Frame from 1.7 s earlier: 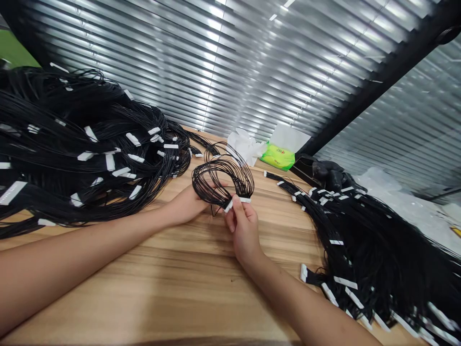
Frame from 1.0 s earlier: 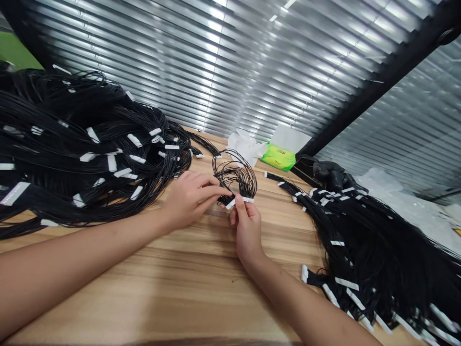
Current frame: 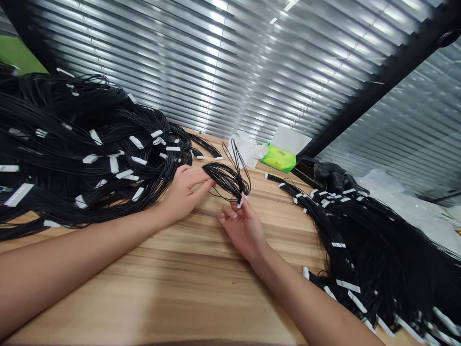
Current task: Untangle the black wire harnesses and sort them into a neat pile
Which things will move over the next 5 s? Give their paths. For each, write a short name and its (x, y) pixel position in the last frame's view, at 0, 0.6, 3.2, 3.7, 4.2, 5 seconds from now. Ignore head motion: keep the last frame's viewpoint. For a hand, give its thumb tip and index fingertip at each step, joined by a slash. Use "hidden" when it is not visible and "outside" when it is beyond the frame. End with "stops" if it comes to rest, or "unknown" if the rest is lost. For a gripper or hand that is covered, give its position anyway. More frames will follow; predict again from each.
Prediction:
black wire harness with white connectors: (230, 178) (220, 188) (191, 206) (202, 200) (217, 188) (235, 183)
right hand: (241, 191)/(237, 200) (233, 209)/(226, 232) (214, 217)/(203, 224) (219, 211)/(207, 216) (234, 200)/(226, 213) (238, 195)/(231, 206)

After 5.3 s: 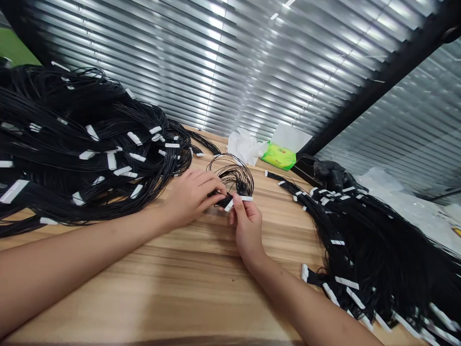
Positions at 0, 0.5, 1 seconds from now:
left hand: (224, 194)/(223, 194) (221, 197)/(209, 202) (214, 187)/(209, 201)
right hand: (235, 194)/(230, 207) (235, 193)/(231, 208) (240, 189)/(236, 193)

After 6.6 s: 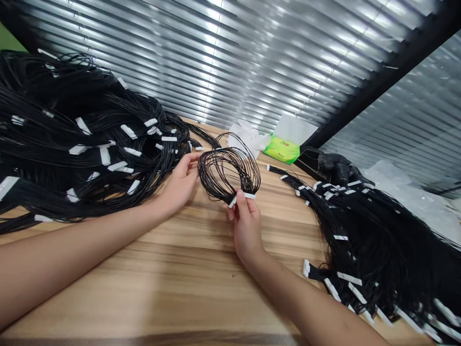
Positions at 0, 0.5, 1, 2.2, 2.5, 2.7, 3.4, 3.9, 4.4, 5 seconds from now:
black wire harness with white connectors: (228, 173) (230, 178) (228, 177) (217, 183) (217, 183) (217, 182) (220, 183) (221, 183) (231, 179) (229, 181)
left hand: (203, 164)/(205, 155) (220, 184)/(222, 182) (217, 184)/(220, 185) (198, 157)/(204, 150) (195, 158)/(204, 142) (197, 163)/(205, 144) (206, 164)/(216, 150) (211, 173)/(222, 155) (220, 190)/(227, 187) (217, 187)/(226, 188)
right hand: (240, 190)/(231, 199) (235, 191)/(226, 199) (229, 192)/(227, 211) (222, 195)/(221, 213) (223, 194)/(220, 214) (223, 194)/(221, 215) (223, 194)/(220, 213) (224, 194)/(222, 213) (234, 191)/(228, 205) (230, 191)/(225, 207)

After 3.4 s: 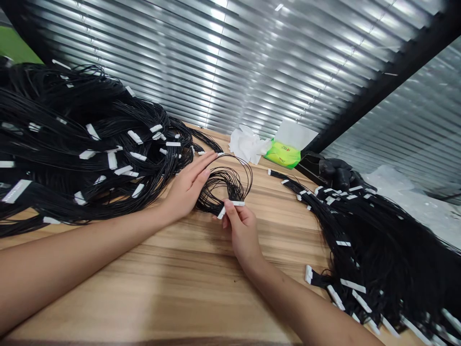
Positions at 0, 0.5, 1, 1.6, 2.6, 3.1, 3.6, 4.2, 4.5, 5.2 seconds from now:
black wire harness with white connectors: (223, 187) (223, 187) (233, 183) (232, 185) (234, 182) (227, 186) (210, 189) (221, 176) (222, 179) (202, 142)
left hand: (210, 169)/(219, 155) (214, 178)/(225, 160) (222, 194)/(229, 191) (220, 191)/(229, 192) (221, 194)/(229, 191) (220, 197)/(228, 197) (232, 265)/(232, 267) (214, 197)/(218, 176) (208, 197)/(217, 189) (128, 132)/(157, 137)
right hand: (226, 198)/(223, 217) (227, 198)/(224, 217) (236, 195)/(230, 209) (233, 195)/(227, 211) (233, 195)/(229, 215) (228, 197)/(227, 219) (224, 198)/(221, 202) (233, 184)/(234, 198) (237, 188)/(236, 193) (243, 169)/(244, 187)

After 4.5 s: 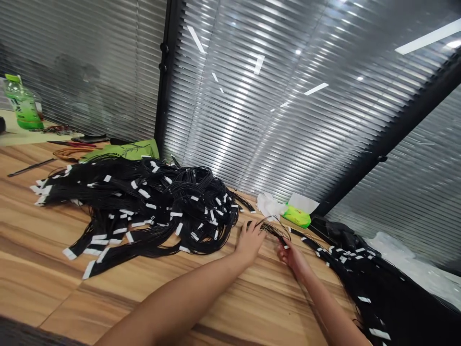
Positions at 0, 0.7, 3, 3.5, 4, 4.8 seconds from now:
black wire harness with white connectors: (269, 229) (272, 208) hidden hidden hidden hidden
black wire harness with white connectors: hidden hidden (383, 227) (264, 199) (278, 213) (277, 220)
left hand: (259, 242)/(265, 236) (239, 201)/(250, 203) (378, 200)/(381, 202) (262, 167)/(267, 165) (263, 216)/(268, 212) (267, 222)/(271, 219)
right hand: (281, 237)/(279, 240) (294, 224)/(291, 235) unknown

